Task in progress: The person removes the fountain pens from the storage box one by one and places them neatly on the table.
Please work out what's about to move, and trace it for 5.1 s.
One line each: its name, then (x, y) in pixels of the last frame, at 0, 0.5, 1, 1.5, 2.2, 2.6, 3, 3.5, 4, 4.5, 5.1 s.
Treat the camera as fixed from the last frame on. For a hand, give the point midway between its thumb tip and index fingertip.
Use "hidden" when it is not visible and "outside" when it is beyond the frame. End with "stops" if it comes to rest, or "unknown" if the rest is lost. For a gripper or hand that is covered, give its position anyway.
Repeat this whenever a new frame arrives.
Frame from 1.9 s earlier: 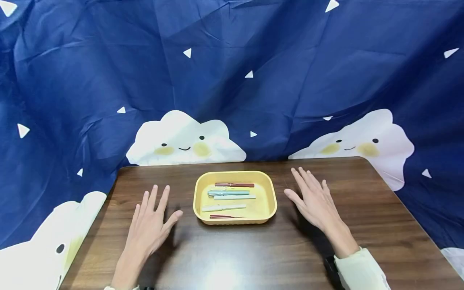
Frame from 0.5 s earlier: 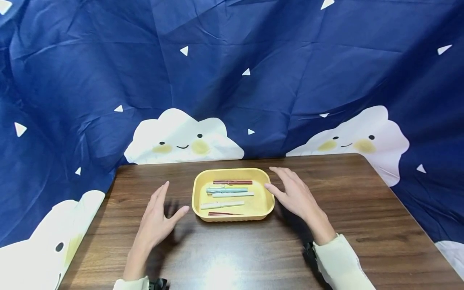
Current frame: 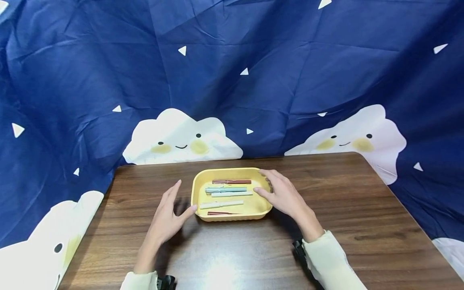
cream fountain pen: (222, 204) (222, 204) (222, 204) (222, 204) (221, 204) (221, 205) (220, 205) (221, 205) (221, 203) (226, 199) (228, 193)
left hand: (194, 192) (197, 193) (199, 194) (199, 198) (201, 198) stops
right hand: (261, 179) (250, 186) (244, 196) (239, 205) (238, 204) (238, 204) (239, 205) (240, 204) (239, 201) (243, 196) (249, 193)

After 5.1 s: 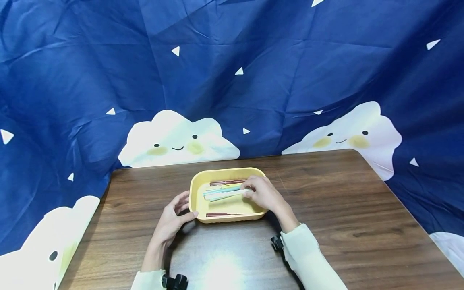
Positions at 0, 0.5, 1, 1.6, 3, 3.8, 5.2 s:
cream fountain pen: (225, 194) (228, 191) (232, 188) (244, 184) (270, 178) (281, 176) (292, 181)
right hand: (247, 193) (251, 190) (255, 188) (263, 184) (288, 180) (299, 178) (310, 183)

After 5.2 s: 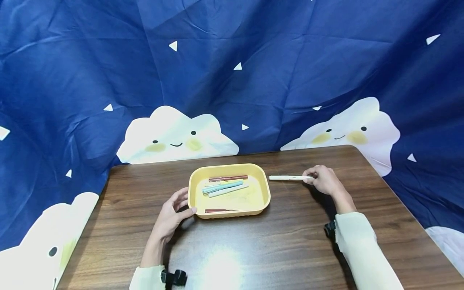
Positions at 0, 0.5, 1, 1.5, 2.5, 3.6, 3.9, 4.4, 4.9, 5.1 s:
right hand: (309, 179) (309, 179) (311, 174) (307, 169) (294, 163) (278, 164) (272, 163) (263, 168) (253, 172) (250, 176)

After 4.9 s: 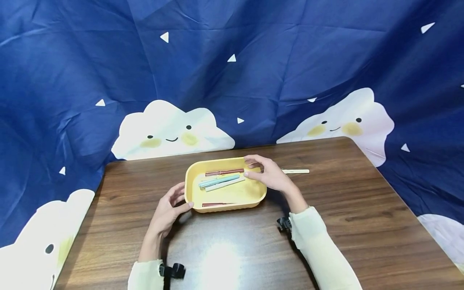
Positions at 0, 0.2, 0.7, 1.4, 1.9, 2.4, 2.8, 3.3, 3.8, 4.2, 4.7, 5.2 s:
dark red fountain pen: (218, 204) (218, 204) (218, 204) (218, 204) (218, 204) (219, 204) (219, 198) (220, 187) (224, 176) (233, 170) (240, 166) (245, 166)
right hand: (249, 166) (246, 170) (239, 176) (230, 194) (234, 200) (235, 200) (233, 196) (233, 186) (238, 176) (246, 172) (253, 168) (258, 168)

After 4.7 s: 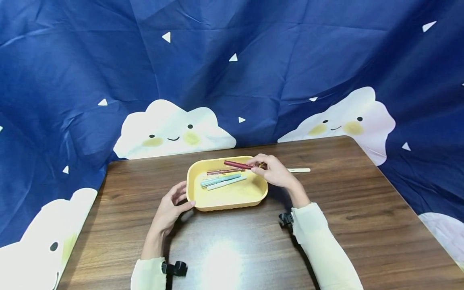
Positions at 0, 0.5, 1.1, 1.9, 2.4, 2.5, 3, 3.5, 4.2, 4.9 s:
dark red fountain pen: (241, 165) (246, 165) (253, 164) (269, 163) (276, 163) (277, 164) (282, 168) stops
right hand: (254, 168) (259, 167) (266, 167) (282, 166) (290, 167) (291, 167) (296, 170) (297, 172) (298, 171) (296, 167)

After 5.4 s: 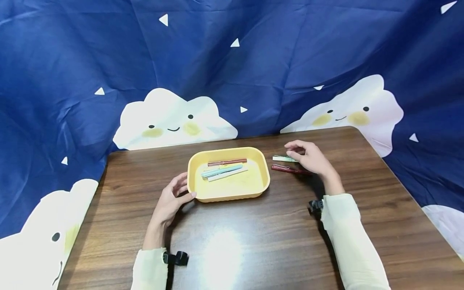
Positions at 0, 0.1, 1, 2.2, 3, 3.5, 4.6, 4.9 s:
right hand: (291, 150) (290, 150) (271, 151) (244, 162) (236, 175) (238, 178) (241, 174) (243, 171)

